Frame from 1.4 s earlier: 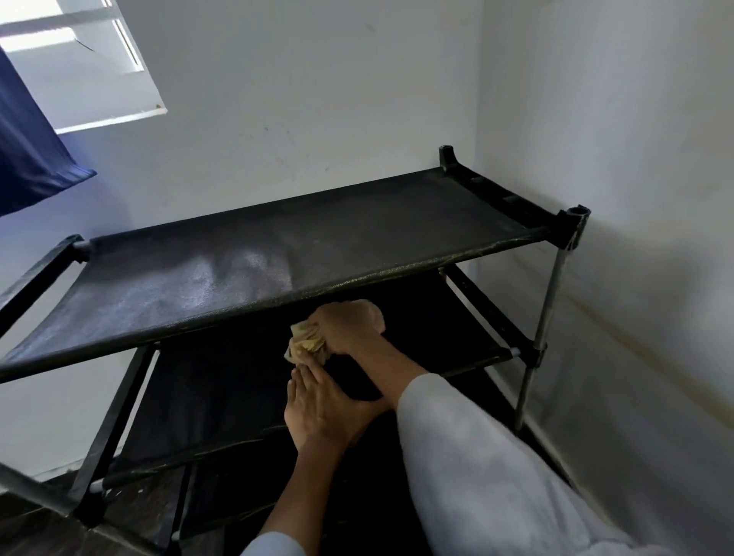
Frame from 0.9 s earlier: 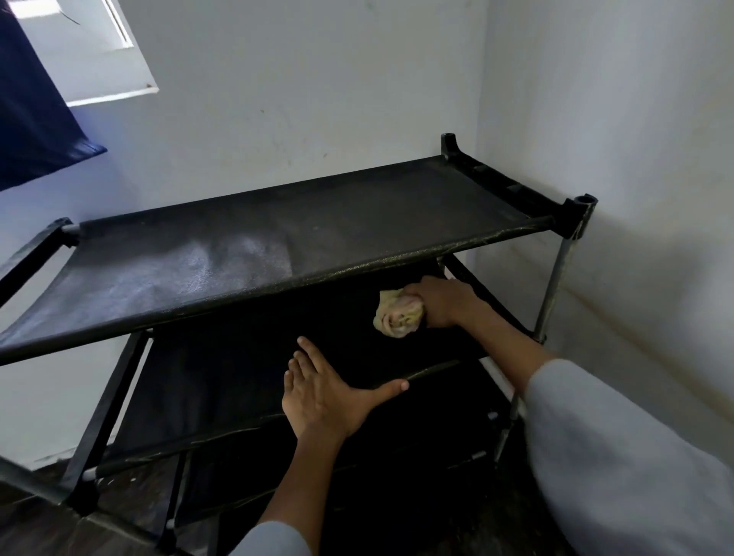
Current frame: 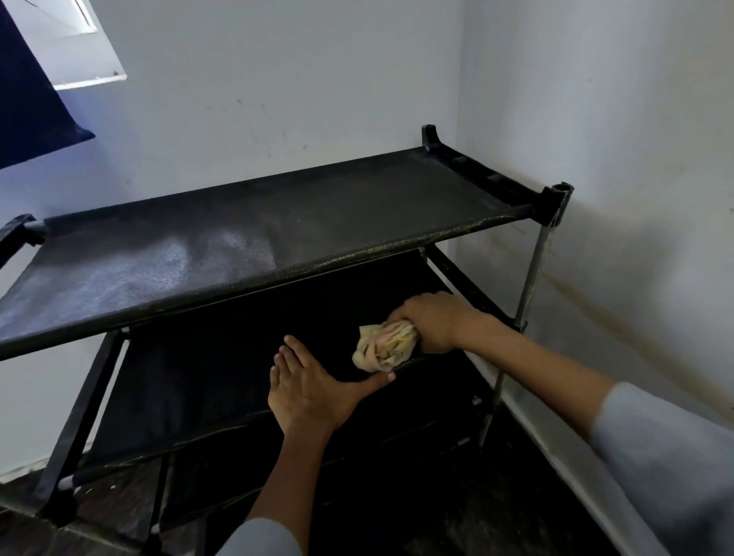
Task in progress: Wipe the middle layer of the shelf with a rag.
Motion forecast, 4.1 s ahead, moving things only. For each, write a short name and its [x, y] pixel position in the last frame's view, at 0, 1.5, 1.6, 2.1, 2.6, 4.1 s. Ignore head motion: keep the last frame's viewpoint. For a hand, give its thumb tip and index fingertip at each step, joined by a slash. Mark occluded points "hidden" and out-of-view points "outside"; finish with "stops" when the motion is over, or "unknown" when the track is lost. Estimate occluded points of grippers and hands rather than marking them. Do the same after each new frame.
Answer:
yellow and pink rag: [385, 345] [449, 314] [446, 338] [360, 437] [240, 451] [205, 485]
left hand: [396, 374]/[286, 330] [325, 451]/[246, 319] [290, 487]/[217, 345] outside/[149, 516] [179, 526]/[140, 506] [228, 492]/[146, 482]
right hand: [401, 342]/[379, 329] [432, 341]/[428, 318] [424, 364]/[421, 347] [341, 487]/[338, 440] [243, 463]/[241, 458] [221, 483]/[186, 486]

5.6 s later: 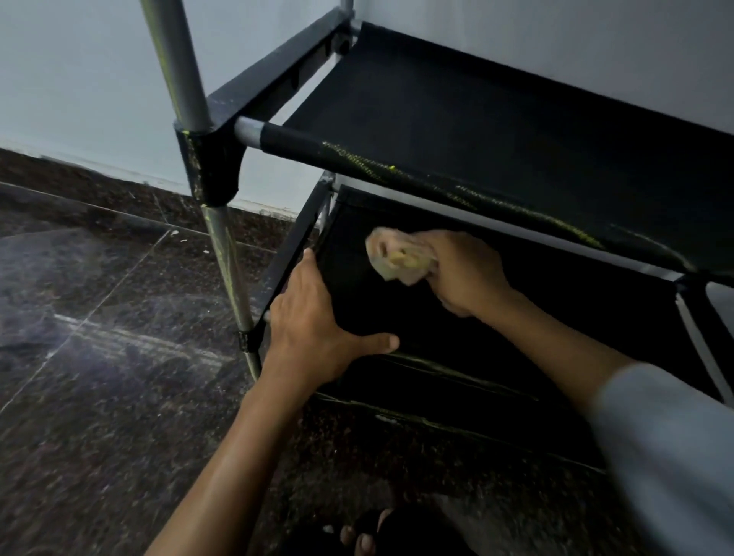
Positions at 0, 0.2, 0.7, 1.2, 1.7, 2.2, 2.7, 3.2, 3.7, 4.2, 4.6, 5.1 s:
yellow and pink rag: [401, 257] [337, 214] [483, 326] [354, 279] [478, 287] [379, 261] [451, 319] [421, 281] [568, 327] [414, 232] [590, 306] [436, 255]
left hand: [399, 339]/[314, 237] [400, 342]/[314, 238] [407, 348]/[302, 241] [405, 351]/[302, 240] [407, 349]/[304, 243] [408, 349]/[304, 242] [405, 348]/[302, 243] [406, 348]/[310, 246] [426, 341]/[337, 241] [472, 377]/[378, 257] stops
right hand: [410, 265]/[398, 239] [350, 221]/[362, 203] [497, 343]/[469, 314] [378, 291]/[354, 264] [466, 303]/[454, 281] [351, 273]/[396, 217] [439, 324]/[444, 312] [408, 273]/[419, 264] [552, 324]/[571, 309] [420, 236]/[413, 212] [596, 282]/[609, 284] [430, 246]/[428, 229]

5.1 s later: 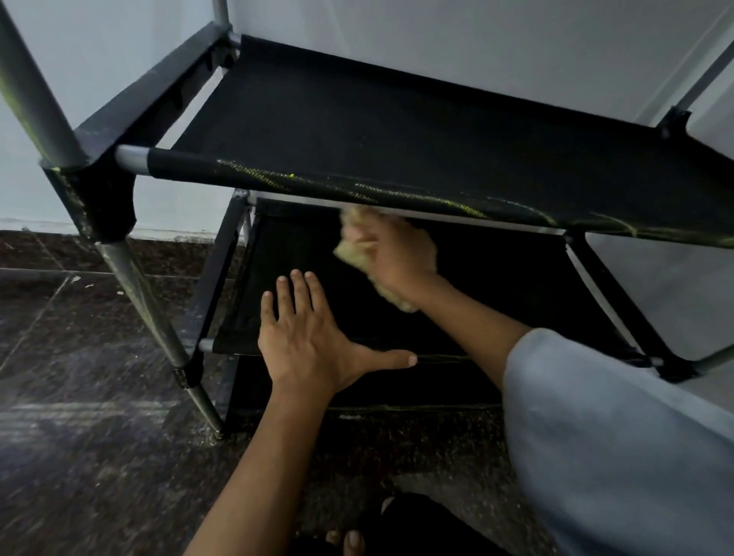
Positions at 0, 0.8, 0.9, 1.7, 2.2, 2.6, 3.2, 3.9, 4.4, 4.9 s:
yellow and pink rag: [365, 249] [382, 250] [337, 267] [311, 268] [553, 298] [464, 280] [524, 258] [531, 262] [480, 255] [593, 310]
left hand: [420, 355]/[308, 262] [421, 358]/[305, 257] [421, 360]/[302, 254] [410, 352]/[316, 261] [422, 353]/[321, 268] [536, 363]/[412, 274] [534, 372]/[429, 257] [529, 341]/[426, 258] [531, 349]/[437, 245] [538, 362]/[450, 255]
right hand: [357, 242]/[353, 226] [377, 241]/[373, 231] [342, 273]/[331, 256] [312, 285]/[300, 259] [564, 287]/[568, 272] [473, 302]/[461, 259] [529, 253]/[524, 265] [538, 253]/[535, 258] [475, 253]/[470, 234] [587, 305]/[582, 297]

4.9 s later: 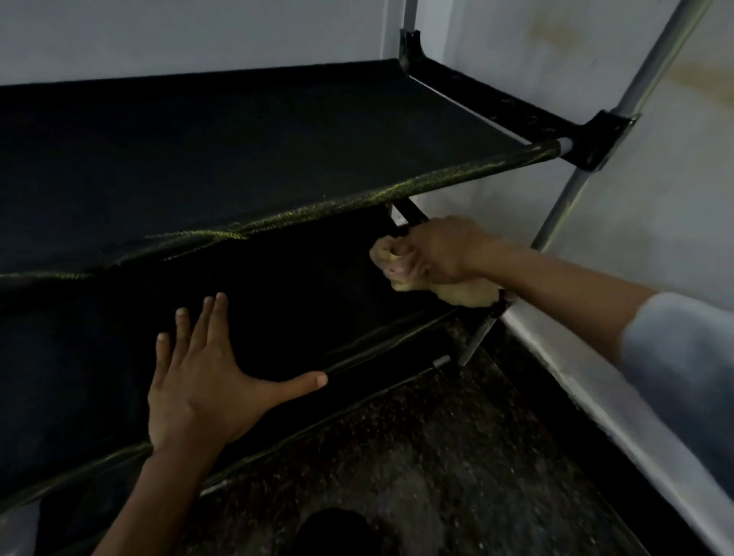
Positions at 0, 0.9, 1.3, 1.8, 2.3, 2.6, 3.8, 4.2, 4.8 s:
yellow and pink rag: [415, 271] [422, 243] [448, 290] [450, 288] [455, 285] [454, 278] [383, 242] [419, 294] [299, 349]
left hand: [328, 374]/[220, 280] [329, 380]/[217, 283] [330, 380]/[213, 286] [329, 378]/[216, 290] [328, 377]/[214, 291] [327, 378]/[214, 289] [328, 379]/[217, 286] [328, 374]/[212, 286] [241, 417]/[103, 339]
right hand: [406, 268]/[404, 260] [409, 242]/[402, 235] [455, 282]/[425, 267] [436, 287]/[431, 267] [440, 287]/[425, 265] [444, 290]/[412, 252] [346, 218]/[346, 207] [421, 292]/[395, 287] [274, 364]/[278, 334]

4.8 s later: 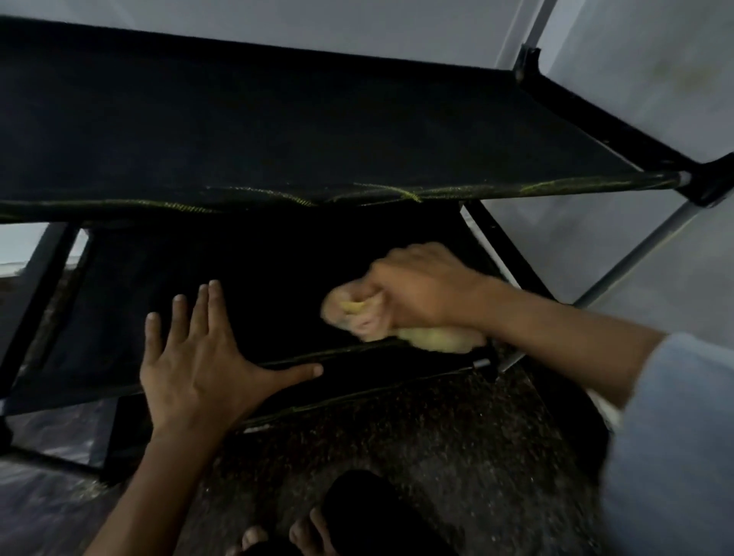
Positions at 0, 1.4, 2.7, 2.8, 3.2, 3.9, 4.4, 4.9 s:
yellow and pink rag: [376, 318] [381, 315] [281, 438] [272, 436] [164, 381] [168, 371] [200, 403] [186, 415]
left hand: [326, 363]/[213, 271] [328, 368]/[206, 255] [138, 522]/[82, 464] [135, 519]/[85, 462] [151, 476]/[106, 435] [130, 452]/[107, 442] [133, 451]/[109, 439] [156, 439]/[114, 437]
right hand: [355, 325]/[357, 301] [362, 310]/[347, 297] [306, 455]/[267, 435] [302, 456]/[254, 434] [169, 394]/[160, 368] [163, 385]/[160, 373] [203, 413]/[177, 403] [209, 410]/[166, 400]

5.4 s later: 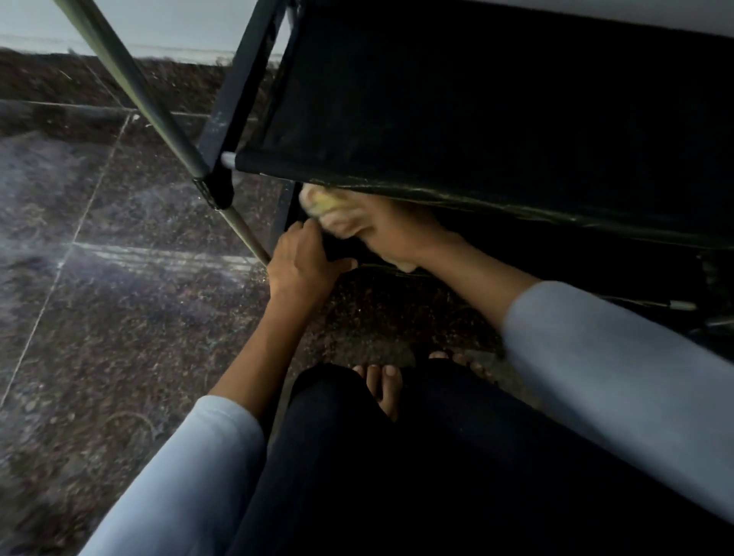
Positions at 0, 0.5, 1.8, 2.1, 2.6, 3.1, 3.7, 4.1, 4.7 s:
yellow and pink rag: [337, 213] [489, 248] [439, 243] [576, 255] [458, 248] [534, 259] [579, 266] [623, 274] [487, 269]
left hand: [352, 259]/[319, 237] [352, 258]/[320, 245] [424, 268]/[393, 241] [418, 268]/[388, 237] [417, 270]/[389, 230] [463, 276]/[426, 240] [461, 279]/[425, 244] [464, 278]/[426, 243] [434, 274]/[413, 239]
right hand: [348, 235]/[325, 204] [498, 253]/[477, 236] [450, 239]/[447, 231] [601, 261]/[609, 250] [473, 247]/[465, 226] [568, 261]/[558, 245] [603, 274]/[592, 246] [638, 279]/[630, 256] [516, 280]/[508, 250]

